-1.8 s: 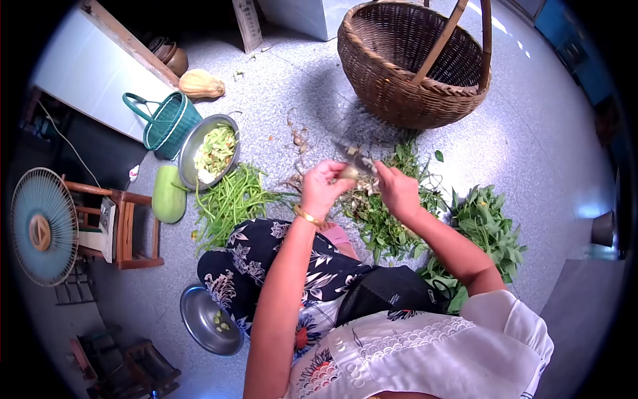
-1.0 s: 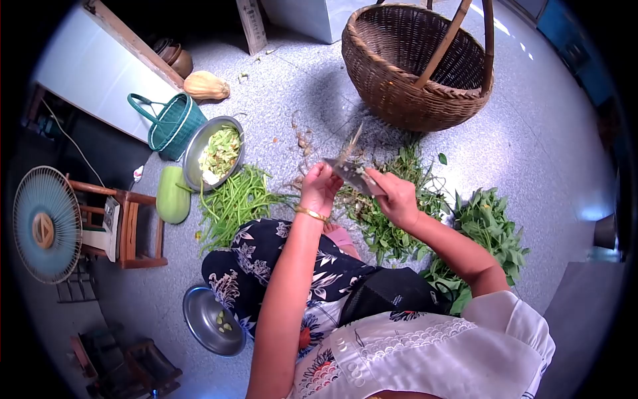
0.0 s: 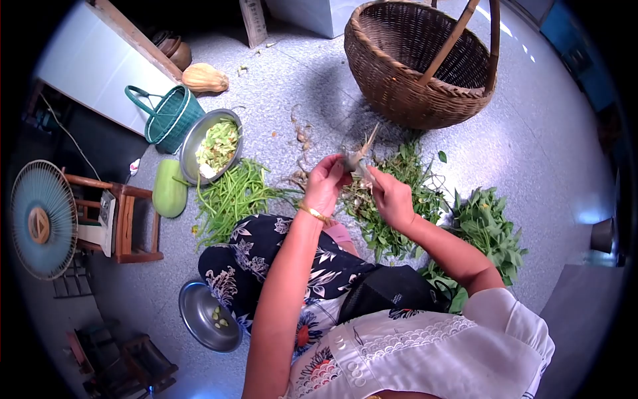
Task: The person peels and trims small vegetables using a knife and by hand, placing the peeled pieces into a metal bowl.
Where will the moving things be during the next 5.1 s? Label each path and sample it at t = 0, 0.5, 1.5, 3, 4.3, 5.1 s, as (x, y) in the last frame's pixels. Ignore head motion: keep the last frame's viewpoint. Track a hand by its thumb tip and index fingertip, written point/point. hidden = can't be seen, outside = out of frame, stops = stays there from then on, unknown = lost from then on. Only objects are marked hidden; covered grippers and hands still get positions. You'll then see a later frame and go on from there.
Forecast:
steel cleaver: (359, 168) (395, 199) (397, 212) stops
small greenish shallot bulb: (346, 165) (351, 160) (354, 174) (354, 179) (343, 176) (352, 176)
left hand: (346, 164)/(348, 158) (351, 169)/(346, 152) (353, 183)/(349, 167) (356, 187)/(350, 171) (334, 176)/(338, 162) (352, 186)/(344, 173)
right hand: (373, 185)/(371, 170) (410, 207)/(409, 191) (363, 180)/(361, 170) (366, 177)/(360, 174) (374, 171)/(376, 165) (364, 182)/(363, 175)

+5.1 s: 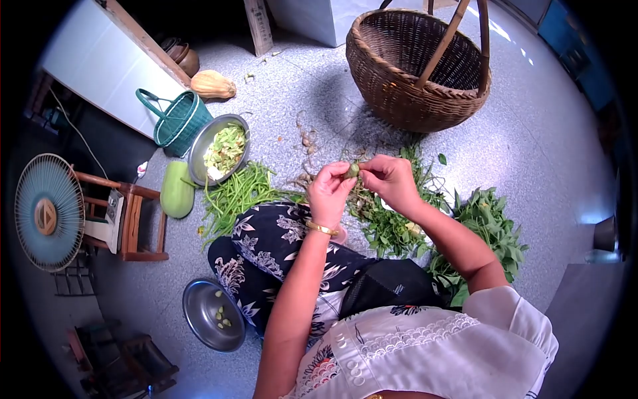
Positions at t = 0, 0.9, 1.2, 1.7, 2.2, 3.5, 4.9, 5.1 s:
small greenish shallot bulb: (353, 170) (360, 178) (359, 178) (362, 182) (354, 173) (360, 178) (353, 169) (356, 169)
left hand: (352, 179)/(345, 168) (352, 181)/(357, 170) (350, 180)/(358, 168) (359, 183)/(361, 176) (354, 181)/(348, 168) (362, 185)/(355, 173) (352, 176)/(349, 164) (357, 177)/(352, 165)
right hand: (364, 174)/(363, 168) (374, 171)/(376, 176) (373, 172)/(374, 177) (378, 170)/(375, 176) (376, 174)/(369, 171) (375, 180)/(371, 182) (367, 177)/(363, 168) (367, 179)/(364, 172)

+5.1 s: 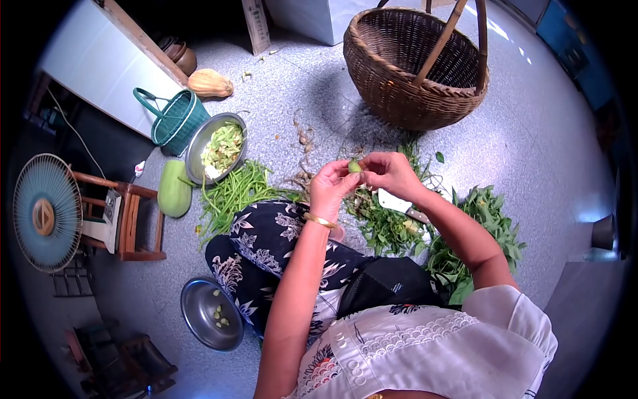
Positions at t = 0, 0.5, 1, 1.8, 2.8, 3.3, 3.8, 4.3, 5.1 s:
left hand: (354, 175)/(350, 162) (361, 178)/(357, 166) (353, 175)/(361, 167) (350, 169)/(351, 166) (349, 167)/(347, 164) (350, 169)/(350, 164) (352, 170)/(354, 163) (343, 168)/(342, 158) (357, 172)/(353, 159)
right hand: (365, 177)/(362, 170) (366, 178)/(368, 170) (374, 172)/(376, 177) (359, 181)/(359, 177) (349, 180)/(358, 172) (356, 176)/(364, 169) (365, 169)/(366, 166) (360, 174)/(358, 162) (359, 178)/(358, 165)

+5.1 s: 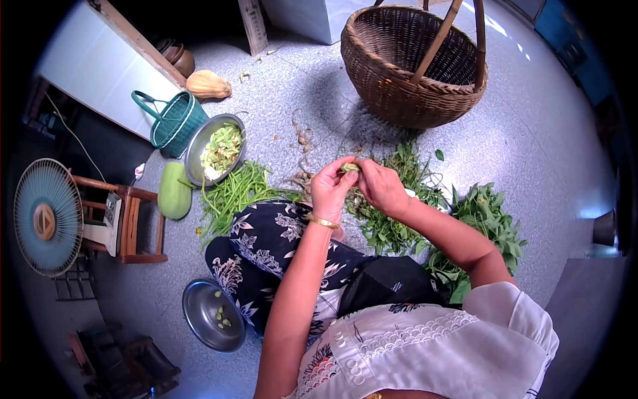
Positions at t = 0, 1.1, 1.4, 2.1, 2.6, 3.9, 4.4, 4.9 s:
steel cleaver: (407, 197) (407, 197) (407, 197) (407, 197) (407, 197) (397, 199) (394, 193) (377, 170)
small greenish shallot bulb: (349, 168) (350, 167) (288, 162) (212, 311) hidden hidden hidden hidden
small tan shallot bulb: hidden hidden hidden hidden (314, 185) (345, 162) stops
left hand: (355, 172)/(351, 158) (354, 173)/(348, 153) (289, 167)/(280, 146) (204, 302)/(199, 301) (209, 295)/(207, 293) (343, 159)/(349, 163) (342, 155)/(353, 157) (342, 156)/(348, 164)
right hand: (357, 178)/(356, 164) (363, 178)/(370, 171) (374, 163)/(375, 161) (339, 193)/(336, 192) (321, 191)/(316, 187) (415, 214)/(416, 209) (408, 211)/(417, 200) (393, 184)/(391, 166)

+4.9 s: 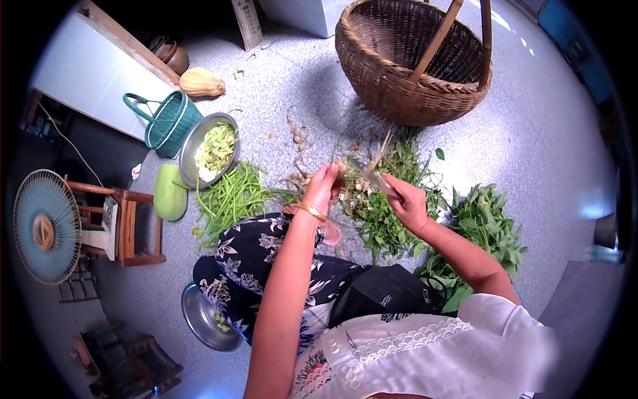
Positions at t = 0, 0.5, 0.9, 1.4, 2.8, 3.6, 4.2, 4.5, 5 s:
steel cleaver: (371, 177) (370, 182) (373, 174) (383, 176) (374, 169) (378, 143) (377, 176) (359, 189) (359, 188)
small tan shallot bulb: (340, 167) (350, 176) (345, 175) (347, 179) (369, 179) (371, 195) (354, 172) stops
left hand: (333, 163)/(340, 170) (346, 169)/(354, 178) (338, 166)/(350, 176) (340, 169)/(346, 175) (371, 187)/(367, 180) (370, 203)/(373, 188) (354, 183)/(353, 169) (355, 177)/(351, 168) (355, 184)/(351, 177)
right hand: (388, 192)/(386, 174) (381, 198)/(376, 180) (381, 198)/(377, 197) (383, 203)/(387, 211) (395, 185)/(394, 181) (374, 183)/(377, 169) (393, 195)/(392, 172) (380, 201)/(377, 180) (379, 202)/(375, 181)

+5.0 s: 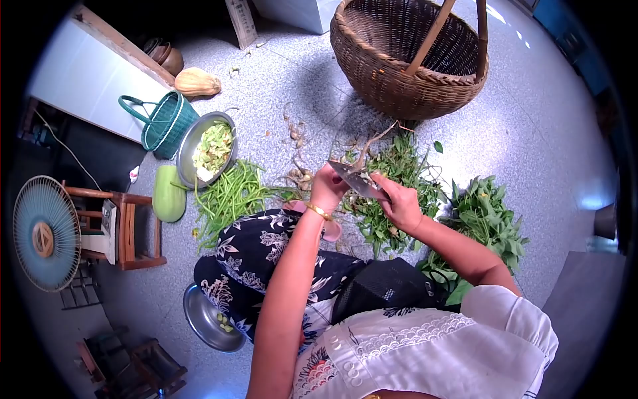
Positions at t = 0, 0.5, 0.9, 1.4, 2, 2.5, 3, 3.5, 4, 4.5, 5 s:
steel cleaver: (359, 182) (386, 189) (382, 196) (382, 196) (382, 196) (382, 196) (382, 196) (382, 196) (388, 193) (391, 192) (386, 190)
small tan shallot bulb: (351, 170) (349, 164) (347, 166) (338, 172) (343, 176) (346, 172) (345, 174) (350, 174) (342, 171) (328, 166) (332, 167)
left hand: (354, 178)/(350, 171) (345, 166)/(350, 155) (343, 173)/(341, 157) (339, 179)/(326, 162) (342, 185)/(338, 169) (346, 180)/(337, 156) (346, 184)/(341, 165) (352, 187)/(343, 158) (343, 180)/(334, 162) (325, 173)/(323, 153) (339, 177)/(327, 156)
right hand: (379, 196)/(374, 175) (401, 200)/(402, 186) (368, 167)/(366, 163) (353, 174)/(347, 168) (353, 180)/(356, 177) (352, 178)/(355, 168) (356, 175)/(356, 171) (358, 173)/(356, 164) (354, 174)/(353, 166) (407, 208)/(410, 202) (400, 205)/(406, 192)

